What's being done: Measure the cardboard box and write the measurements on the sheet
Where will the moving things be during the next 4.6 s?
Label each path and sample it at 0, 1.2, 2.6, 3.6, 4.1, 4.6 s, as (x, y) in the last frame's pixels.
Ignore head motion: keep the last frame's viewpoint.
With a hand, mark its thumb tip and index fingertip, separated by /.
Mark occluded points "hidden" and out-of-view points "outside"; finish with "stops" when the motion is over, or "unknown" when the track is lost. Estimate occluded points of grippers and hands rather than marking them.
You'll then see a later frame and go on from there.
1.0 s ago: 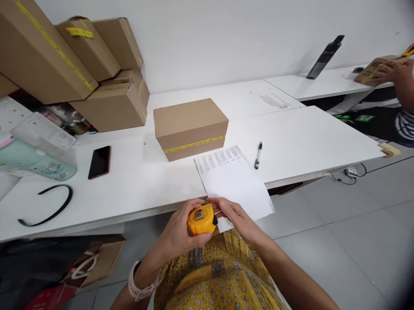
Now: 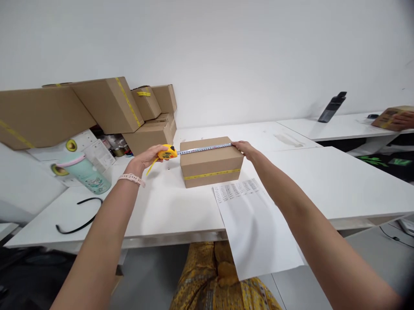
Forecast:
yellow tape measure: (167, 152) (169, 151) (229, 194) (215, 190) (177, 182) (174, 158)
cardboard box with yellow tape stripe: (211, 161) (211, 161) (211, 161) (211, 161) (210, 160) (207, 146)
left hand: (169, 149)/(171, 149) (170, 145)/(175, 146) (236, 182)/(228, 184) (223, 181)/(217, 178) (183, 176)/(179, 174) (186, 148)/(176, 150)
right hand: (231, 143)/(233, 145) (230, 145)/(231, 149) (209, 135)/(211, 139) (219, 123)/(219, 129) (235, 147)/(233, 145) (224, 120)/(228, 129)

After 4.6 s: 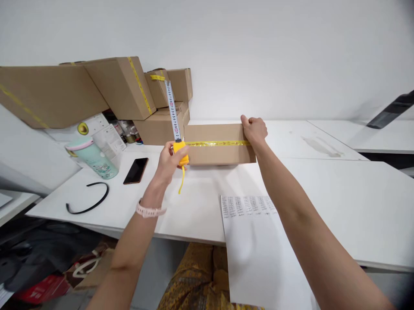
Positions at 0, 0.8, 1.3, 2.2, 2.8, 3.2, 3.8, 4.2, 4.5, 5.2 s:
yellow tape measure: (181, 153) (241, 205) (244, 204) (217, 244) (223, 271) (207, 252) (176, 200) (170, 196) stops
cardboard box with yellow tape stripe: (219, 145) (220, 144) (219, 144) (215, 157) (214, 153) stops
black and clear pen: (297, 199) (297, 199) (297, 199) (297, 199) (297, 199) (297, 199) (308, 211) (325, 221) (306, 208) (283, 193)
left hand: (192, 148)/(183, 147) (256, 209)/(242, 197) (259, 212)/(244, 195) (230, 259)/(217, 223) (228, 303)/(223, 242) (212, 265)/(201, 218) (189, 202)/(186, 188) (240, 266)/(244, 223) (248, 253)/(247, 214) (247, 215)/(250, 205)
right hand: (244, 116)/(247, 127) (232, 115)/(241, 127) (231, 118)/(240, 126) (243, 140)/(243, 146) (277, 194)/(268, 200) (287, 205)/(286, 207) (307, 204)/(301, 201) (317, 217)/(325, 212) (308, 195)/(286, 196) (257, 191)/(264, 197)

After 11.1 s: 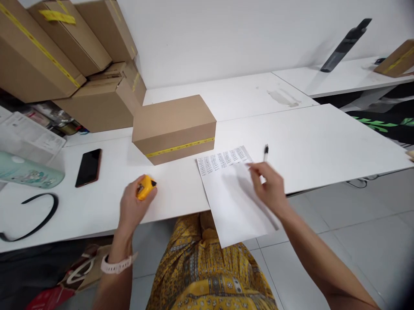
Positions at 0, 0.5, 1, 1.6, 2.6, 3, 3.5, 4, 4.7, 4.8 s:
yellow tape measure: (145, 187) (183, 234) (88, 136) (112, 124) (159, 185) (193, 160) (197, 162) (132, 173) (132, 164) (159, 175)
cardboard box with yellow tape stripe: (174, 128) (174, 128) (174, 128) (174, 128) (174, 128) (174, 128) (174, 128) (174, 128) (176, 118) (175, 117)
left hand: (155, 189)/(147, 178) (189, 252)/(195, 217) (93, 131)/(107, 130) (117, 116)/(123, 121) (157, 187)/(170, 173) (185, 144)/(192, 150) (189, 142)/(197, 149) (146, 168)/(136, 163) (145, 157)/(141, 148) (170, 171)/(167, 161)
right hand: (251, 171)/(244, 166) (218, 223)/(213, 234) (255, 93)/(254, 102) (201, 103)/(206, 109) (192, 83)/(193, 94) (168, 91)/(173, 101) (170, 101)/(176, 104) (215, 85)/(211, 96) (193, 81)/(193, 90) (194, 83)/(189, 88)

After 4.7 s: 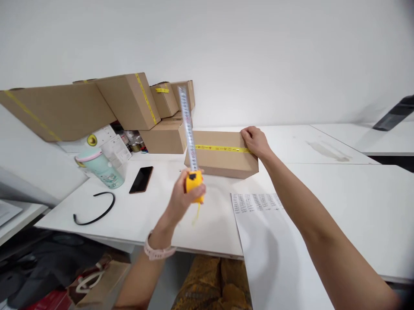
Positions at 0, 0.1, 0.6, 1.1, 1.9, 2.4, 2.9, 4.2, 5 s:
yellow tape measure: (195, 185) (211, 200) (215, 214) (219, 214) (230, 285) (255, 298) (190, 219) (185, 211) (185, 211)
cardboard box with yellow tape stripe: (221, 153) (221, 153) (221, 154) (221, 153) (220, 166) stops
black and clear pen: (308, 223) (308, 223) (308, 223) (308, 223) (308, 223) (308, 223) (311, 215) (321, 194) (366, 210)
left hand: (207, 182)/(199, 174) (223, 199)/(216, 189) (225, 212)/(222, 204) (229, 217)/(225, 207) outside/(240, 271) outside/(246, 252) (196, 219)/(189, 202) (284, 263)/(275, 222) (282, 258)/(278, 224)
right hand: (243, 131)/(241, 136) (243, 132)/(238, 134) (241, 135)/(228, 130) (236, 136)/(227, 131) (263, 182)/(256, 171) (286, 261)/(273, 248) (303, 203)/(308, 200) (288, 191)/(292, 194) (327, 193)/(332, 199)

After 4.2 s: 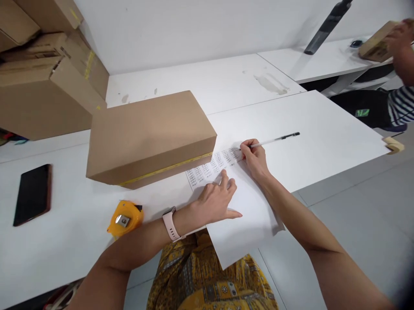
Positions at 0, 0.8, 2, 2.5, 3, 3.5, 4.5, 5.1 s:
black and clear pen: (270, 142) (304, 147) (248, 156) stops
right hand: (240, 145)/(243, 147) (272, 136)/(275, 141) (223, 163)/(229, 167) (224, 163)/(230, 166) (225, 162)/(230, 166) stops

